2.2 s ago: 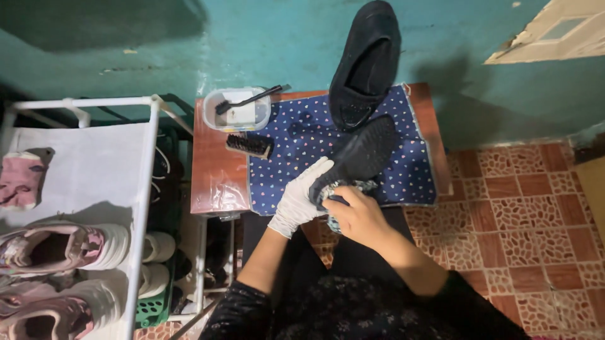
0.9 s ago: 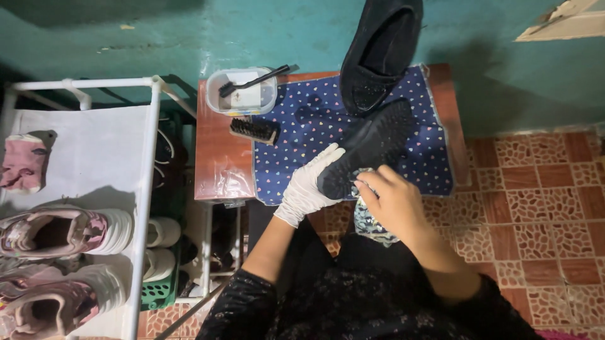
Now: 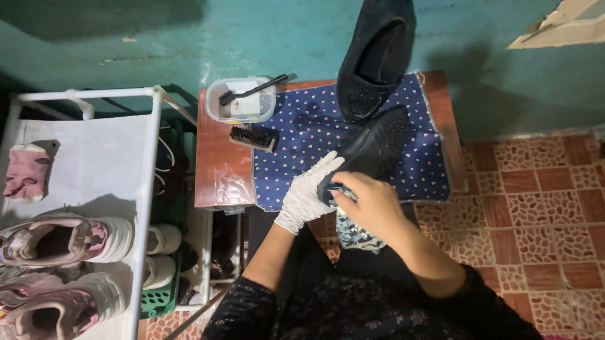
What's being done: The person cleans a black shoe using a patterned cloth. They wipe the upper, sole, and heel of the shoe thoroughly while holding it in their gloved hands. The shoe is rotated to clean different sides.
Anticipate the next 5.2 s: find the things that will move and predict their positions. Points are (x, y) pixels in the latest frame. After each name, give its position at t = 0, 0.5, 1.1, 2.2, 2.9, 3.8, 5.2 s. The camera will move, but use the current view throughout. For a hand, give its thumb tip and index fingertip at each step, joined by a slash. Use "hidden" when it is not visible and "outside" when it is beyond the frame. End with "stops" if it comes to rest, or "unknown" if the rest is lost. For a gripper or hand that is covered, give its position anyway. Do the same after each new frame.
floral patterned cloth: (355, 229) (349, 228) (391, 181) (375, 226) (369, 216) (368, 213) (378, 218)
left hand: (326, 185)/(340, 159) (340, 201)/(339, 164) (344, 213)/(338, 160) (341, 211)/(340, 164) (343, 203)/(337, 157) (342, 212)/(338, 163) (339, 213)/(335, 159)
right hand: (332, 193)/(329, 182) (330, 191)/(331, 173) (329, 188)/(339, 192) (350, 196)/(364, 192) (339, 179)/(354, 181) (345, 177)/(356, 177) (348, 184)/(360, 185)

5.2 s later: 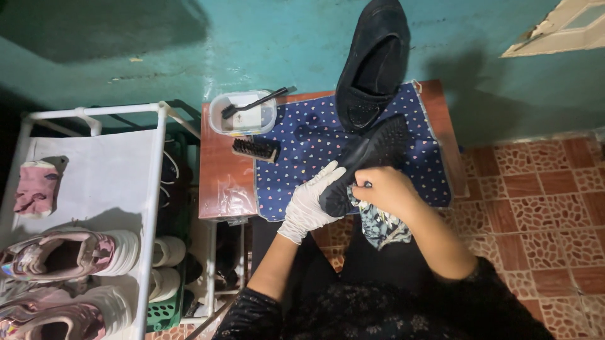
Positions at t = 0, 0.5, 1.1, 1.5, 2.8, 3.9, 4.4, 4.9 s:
floral patterned cloth: (381, 225) (387, 244) (376, 230) (363, 236) (383, 243) (369, 235) (377, 236) (377, 220)
left hand: (342, 221)/(337, 167) (339, 233)/(339, 168) (346, 227)/(342, 169) (345, 225)/(340, 170) (337, 228)/(342, 171) (343, 224)/(341, 169) (342, 228)/(335, 164) (349, 224)/(341, 164)
right hand: (350, 192)/(363, 192) (369, 221)/(377, 220) (354, 204)/(365, 203) (337, 211)/(351, 209) (380, 203)/(383, 209) (355, 206)/(366, 215) (358, 215)/(371, 219) (358, 194)/(367, 198)

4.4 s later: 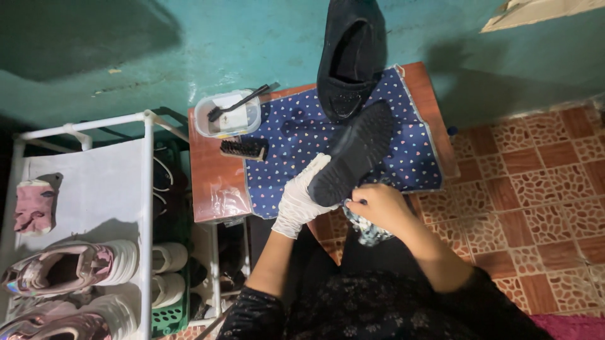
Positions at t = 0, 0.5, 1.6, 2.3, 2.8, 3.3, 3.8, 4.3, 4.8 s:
floral patterned cloth: (369, 225) (367, 209) (360, 226) (363, 222) (363, 223) (384, 210) (362, 217) (364, 191) (371, 182)
left hand: (334, 220)/(322, 156) (340, 215)/(327, 156) (340, 212)/(328, 160) (335, 203)/(320, 156) (342, 216)/(326, 160) (335, 222)/(319, 157) (341, 211)/(325, 159) (340, 217)/(322, 158) (331, 216)/(319, 153)
right hand: (349, 205)/(362, 208) (347, 185)/(356, 188) (341, 192)/(352, 200) (333, 190)/(346, 197) (335, 190)/(345, 198) (366, 179)/(376, 181) (331, 197)/(352, 199) (342, 175)/(347, 158) (371, 149)/(372, 145)

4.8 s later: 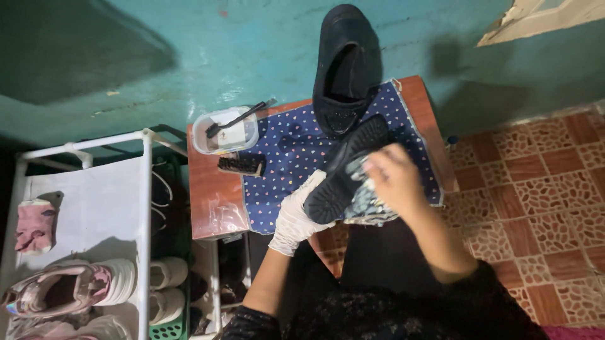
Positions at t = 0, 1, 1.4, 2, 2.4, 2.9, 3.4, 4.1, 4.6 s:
floral patterned cloth: (368, 198) (369, 202) (409, 207) (395, 198) (379, 200) (386, 198) (380, 220) (345, 236) (363, 225)
right hand: (367, 165)/(368, 160) (368, 204)/(375, 176) (420, 195)/(433, 175) (413, 186)/(414, 178) (372, 186)/(390, 175) (383, 180)/(394, 157) (378, 203)/(368, 187) (346, 202)/(335, 190) (363, 201)/(351, 191)

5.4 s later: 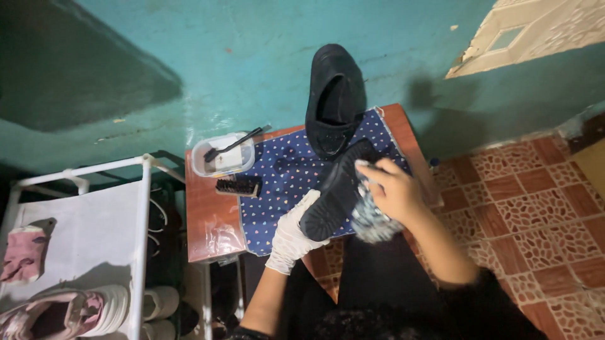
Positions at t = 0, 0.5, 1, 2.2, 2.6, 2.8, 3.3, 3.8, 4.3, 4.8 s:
floral patterned cloth: (372, 217) (389, 226) (370, 221) (372, 230) (374, 218) (384, 223) (385, 215) (398, 221) (393, 222) (393, 220)
left hand: (327, 253)/(310, 192) (326, 246)/(311, 188) (326, 240)/(310, 188) stops
right hand: (369, 183)/(359, 169) (381, 192)/(372, 181) (369, 200)/(357, 189) (372, 204)/(359, 191) (370, 184)/(362, 172) (379, 194)/(370, 183) (382, 188)/(376, 178) (400, 197)/(388, 185) (395, 193)/(383, 182) (394, 195)/(381, 186)

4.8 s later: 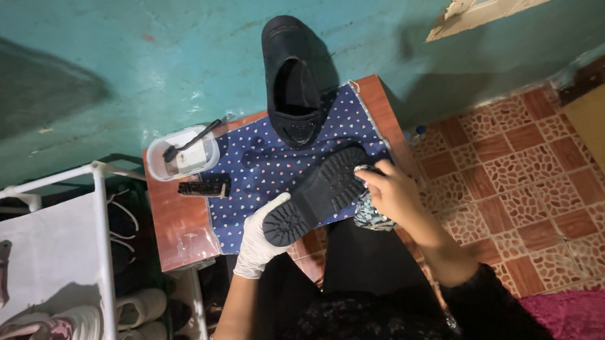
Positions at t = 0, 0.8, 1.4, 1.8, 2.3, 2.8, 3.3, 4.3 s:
floral patterned cloth: (372, 211) (378, 200) (372, 203) (371, 206) (383, 206) (374, 204) (385, 204) (379, 193)
left hand: (296, 241)/(282, 191) (293, 241)/(278, 191) (294, 242)/(279, 192) (295, 242)/(280, 193) (295, 243)/(280, 192) (297, 245)/(282, 194) (298, 249)/(282, 195) (302, 253)/(286, 197)
right hand: (372, 183)/(358, 174) (367, 171)/(360, 164) (364, 173)/(364, 168) (362, 177)/(360, 169) (371, 178)/(365, 169) (369, 176)/(360, 167) (376, 168)/(370, 161) (370, 152)/(369, 143)

